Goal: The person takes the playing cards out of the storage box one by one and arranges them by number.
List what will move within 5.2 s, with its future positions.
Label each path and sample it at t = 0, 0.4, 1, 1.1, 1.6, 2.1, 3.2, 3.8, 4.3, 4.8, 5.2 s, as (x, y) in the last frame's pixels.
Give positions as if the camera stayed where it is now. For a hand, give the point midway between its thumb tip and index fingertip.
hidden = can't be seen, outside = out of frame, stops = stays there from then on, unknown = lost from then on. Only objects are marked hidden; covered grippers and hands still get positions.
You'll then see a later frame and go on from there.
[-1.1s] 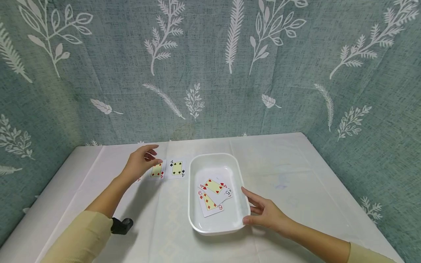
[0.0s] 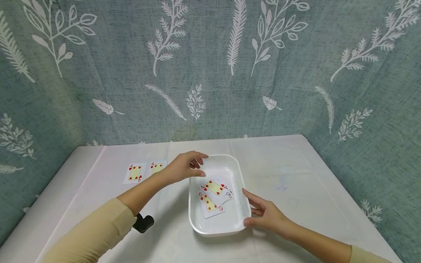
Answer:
four of hearts playing card: (214, 188) (214, 188) (214, 188) (214, 188) (215, 188) (214, 189) (215, 182) (211, 175) (200, 168) (182, 163) (169, 158)
left hand: (202, 166) (210, 175) (213, 186) (213, 186) (213, 188) (212, 188) (211, 173) (203, 166) (191, 160) (173, 156) (161, 151)

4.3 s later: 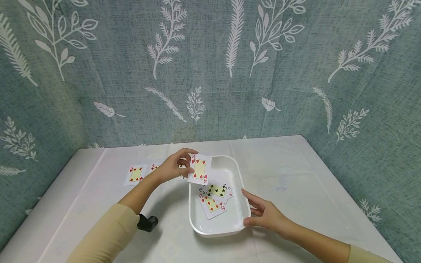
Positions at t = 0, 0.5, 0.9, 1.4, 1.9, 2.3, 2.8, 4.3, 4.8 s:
four of hearts playing card: (199, 169) (182, 164) (169, 159) (155, 157) (138, 157) (129, 163) (120, 170) (116, 173) (116, 174)
left hand: (191, 161) (173, 157) (161, 153) (146, 149) (129, 150) (120, 156) (112, 162) (105, 169) (104, 173)

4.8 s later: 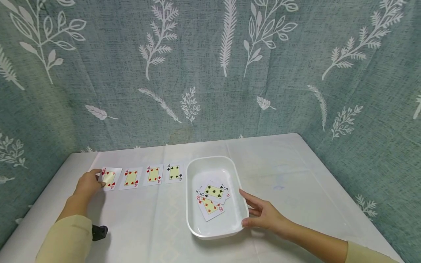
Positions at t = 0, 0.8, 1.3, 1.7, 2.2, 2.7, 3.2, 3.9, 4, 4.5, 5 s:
left hand: (97, 177) (101, 170) (120, 164) (135, 161) (155, 158) (177, 160) (196, 167) (212, 182) (214, 185) (212, 192) (210, 196)

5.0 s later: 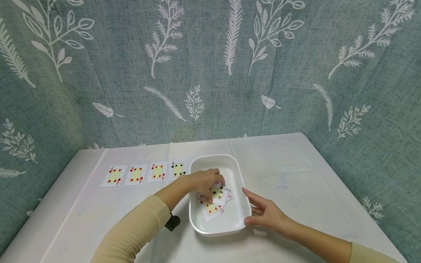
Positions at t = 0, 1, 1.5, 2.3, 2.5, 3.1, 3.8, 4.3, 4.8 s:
five of clubs playing card: (217, 193) (217, 195) (218, 184) (210, 178) (205, 178) (186, 180) (171, 185) (174, 190) (175, 193)
left hand: (213, 194) (215, 186) (212, 176) (200, 171) (195, 171) (177, 174) (162, 178) (166, 183) (167, 187)

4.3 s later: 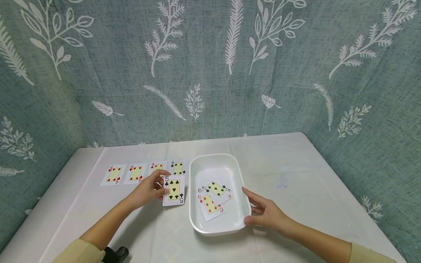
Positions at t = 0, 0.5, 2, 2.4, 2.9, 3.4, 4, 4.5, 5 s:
five of clubs playing card: (174, 190) (175, 192) (176, 195) (176, 196) (179, 199) stops
left hand: (165, 182) (167, 186) (168, 190) (168, 190) (168, 182) (173, 173) (189, 170) (210, 177) (216, 186)

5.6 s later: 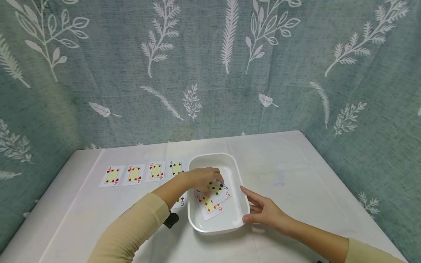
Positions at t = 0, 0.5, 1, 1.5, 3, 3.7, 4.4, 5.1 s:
five of spades playing card: (214, 188) (214, 193) (210, 191) (208, 188) (192, 180) (165, 180) (151, 191) (150, 196)
left hand: (212, 190) (211, 193) (210, 184) (206, 181) (183, 172) (156, 175) (142, 186) (144, 191)

